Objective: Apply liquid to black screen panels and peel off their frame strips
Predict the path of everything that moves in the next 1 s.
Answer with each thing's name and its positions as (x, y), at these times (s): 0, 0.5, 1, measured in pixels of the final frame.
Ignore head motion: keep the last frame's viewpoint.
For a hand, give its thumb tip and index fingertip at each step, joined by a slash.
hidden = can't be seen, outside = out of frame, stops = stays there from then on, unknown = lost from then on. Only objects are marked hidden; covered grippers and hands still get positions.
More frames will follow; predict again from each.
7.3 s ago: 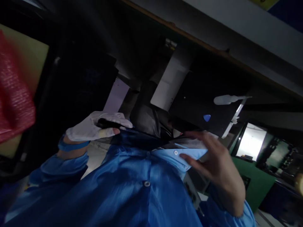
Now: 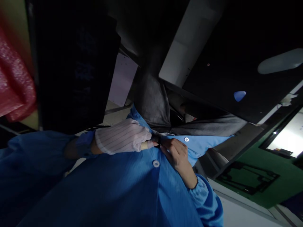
left hand: (152, 140)/(144, 140) (151, 138)/(144, 139) (149, 134)/(148, 134)

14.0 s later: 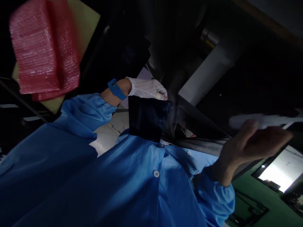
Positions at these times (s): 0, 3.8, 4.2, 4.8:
black screen panel: (149, 119) hidden hidden (137, 115)
translucent squeeze bottle with nozzle: (250, 120) (164, 143) (163, 151) (165, 158)
right hand: (254, 121)/(251, 117) (161, 141)/(163, 141) (159, 149)/(161, 147) (161, 157)/(163, 157)

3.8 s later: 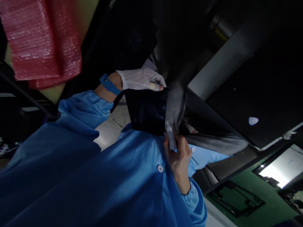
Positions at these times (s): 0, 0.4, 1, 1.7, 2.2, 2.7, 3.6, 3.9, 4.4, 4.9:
black screen panel: hidden hidden (142, 109) (149, 117) (157, 126) stops
translucent squeeze bottle with nozzle: (171, 138) (169, 146) (171, 154) (262, 102) (267, 103) stops
right hand: (168, 136)/(170, 136) (165, 144)/(167, 142) (167, 152)/(168, 152) (250, 97)/(259, 107) (176, 127)/(178, 123) (178, 126)/(176, 129) (178, 127)/(177, 133) (178, 127)/(178, 135) (176, 129)/(174, 136) (172, 132)/(170, 137)

